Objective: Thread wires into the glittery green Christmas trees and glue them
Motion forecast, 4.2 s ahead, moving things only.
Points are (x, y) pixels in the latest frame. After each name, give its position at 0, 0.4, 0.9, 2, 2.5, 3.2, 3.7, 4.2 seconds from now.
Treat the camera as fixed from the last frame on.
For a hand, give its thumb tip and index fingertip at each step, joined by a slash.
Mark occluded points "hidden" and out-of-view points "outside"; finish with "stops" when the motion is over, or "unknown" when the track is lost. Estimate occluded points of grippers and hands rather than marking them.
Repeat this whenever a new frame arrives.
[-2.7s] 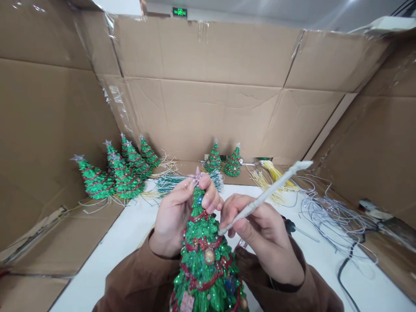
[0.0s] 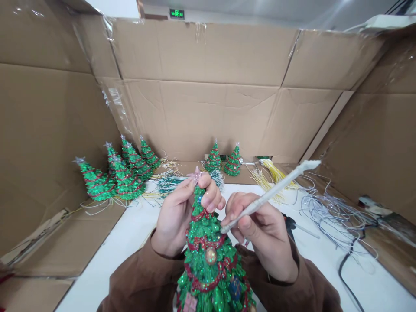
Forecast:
glittery green Christmas tree: (209, 259) (208, 261) (206, 259) (207, 261) (208, 261) (215, 226) (219, 245) (209, 254)
white tape-wrapped craft knife: (268, 196) (269, 196) (276, 190) (230, 196) (230, 200) (263, 178) (231, 206) (226, 233)
left hand: (204, 179)/(203, 189) (205, 180)/(203, 193) (200, 180)/(197, 194) (200, 183)/(201, 202) (201, 186)/(202, 202) (204, 175)/(204, 189) stops
right hand: (240, 217)/(230, 222) (244, 214)/(235, 219) (267, 201)/(258, 208) (223, 204)/(218, 214) (225, 209)/(221, 218) (247, 193)/(247, 195) (224, 218)/(224, 221) (224, 226)/(224, 232)

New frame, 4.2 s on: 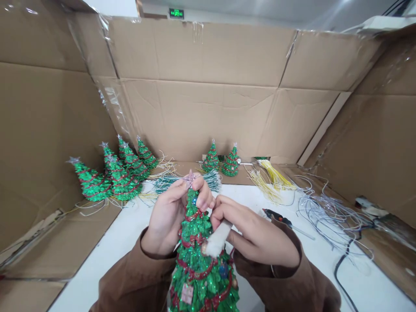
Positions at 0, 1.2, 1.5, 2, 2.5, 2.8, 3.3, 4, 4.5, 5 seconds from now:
glittery green Christmas tree: (200, 258) (188, 256) (190, 258) (191, 256) (192, 253) (193, 249) (186, 218) (196, 240) (214, 235) (215, 222)
white tape-wrapped craft knife: (219, 237) (226, 247) (226, 259) (229, 265) (234, 263) (236, 261) (256, 250) (230, 235) (287, 189) (290, 187)
left hand: (199, 179)/(197, 193) (184, 177)/(181, 193) (190, 182)/(189, 198) (186, 184)/(189, 202) (176, 181)/(187, 205) (166, 184)/(185, 207) (159, 177)/(176, 194) (168, 186)/(186, 211) (220, 188)/(224, 207) (225, 183)/(225, 199)
right hand: (217, 229)/(217, 236) (210, 227)/(210, 231) (212, 227)/(208, 236) (216, 232)/(213, 240) (211, 230)/(212, 238) (213, 228)/(213, 236) (221, 224)/(222, 236) (211, 219)/(214, 222) (271, 175)/(270, 187) (274, 173)/(253, 169)

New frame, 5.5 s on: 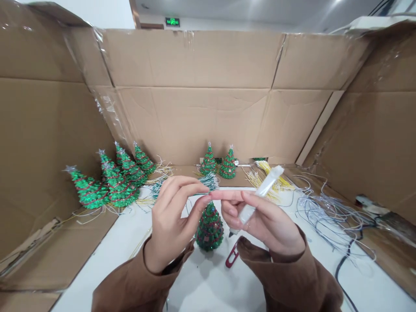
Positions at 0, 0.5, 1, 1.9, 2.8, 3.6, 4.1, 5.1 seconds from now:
white tape-wrapped craft knife: (256, 199) (261, 200) (259, 200) (287, 217) (276, 233) (279, 217) (281, 224) (286, 202)
left hand: (206, 198)/(211, 195) (203, 194)/(206, 197) (201, 211)/(205, 221) (222, 233)/(220, 253) (233, 248)/(222, 239) (215, 234)/(210, 234) (216, 231)/(223, 237) (175, 241)/(174, 270)
right hand: (240, 191)/(215, 196) (246, 193)/(216, 196) (255, 180)/(226, 181) (304, 187)/(272, 220) (244, 247)/(248, 235) (249, 226)/(251, 218) (244, 232)/(249, 222) (258, 202)/(261, 195)

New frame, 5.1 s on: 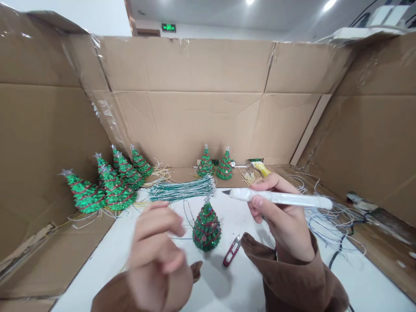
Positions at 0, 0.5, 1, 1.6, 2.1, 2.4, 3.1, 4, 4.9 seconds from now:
white tape-wrapped craft knife: (276, 198) (264, 207) (268, 203) (263, 222) (247, 261) (257, 243) (239, 189) hidden (232, 226)
left hand: (174, 235)/(173, 263) (222, 228)/(224, 221) unknown
right hand: (251, 199)/(254, 192) (245, 214)/(245, 205) (250, 207)/(249, 201) (236, 228)/(241, 224) (229, 242)/(219, 253) (227, 234)/(234, 241) (232, 196)/(237, 201) (222, 218)/(223, 210) (217, 205)/(218, 209)

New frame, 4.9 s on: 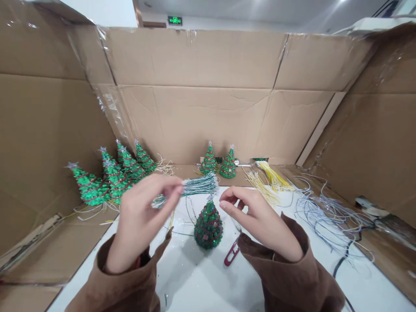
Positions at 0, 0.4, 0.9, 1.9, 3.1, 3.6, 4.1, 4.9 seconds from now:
glittery green Christmas tree: (209, 225) (209, 225) (209, 225) (209, 225) (188, 246) (193, 253) (193, 250) (191, 239)
yellow and white wire pair with LED: (172, 220) (220, 211) (219, 215) (269, 183) (276, 193) (293, 219) (261, 280) (246, 279)
left hand: (181, 189)/(182, 188) (211, 215)/(217, 215) (215, 217)/(216, 225) (220, 206)/(216, 222) (184, 185)/(180, 196) (187, 185)/(186, 196) (187, 182)/(183, 196) (184, 179)/(174, 198)
right hand: (220, 204)/(221, 209) (223, 209)/(222, 228) (218, 210)/(226, 230) (225, 194)/(223, 201) (233, 208)/(230, 213) (226, 224)/(224, 225) (224, 256)/(214, 263) (212, 242)/(205, 246)

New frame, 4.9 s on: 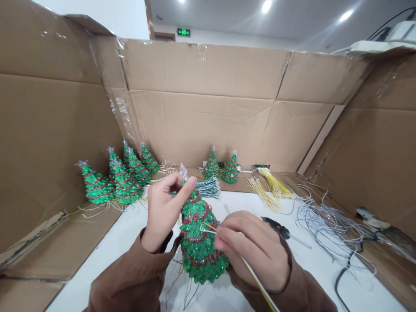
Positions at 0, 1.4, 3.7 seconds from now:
glittery green Christmas tree: (200, 236) (199, 230) (189, 220)
yellow and white wire pair with LED: (252, 273) (244, 223) (187, 259)
left hand: (193, 179)/(182, 197) (191, 181)/(179, 199) (144, 166)/(165, 185)
right hand: (220, 238)/(213, 241) (214, 230)/(214, 233) (201, 219)/(187, 215)

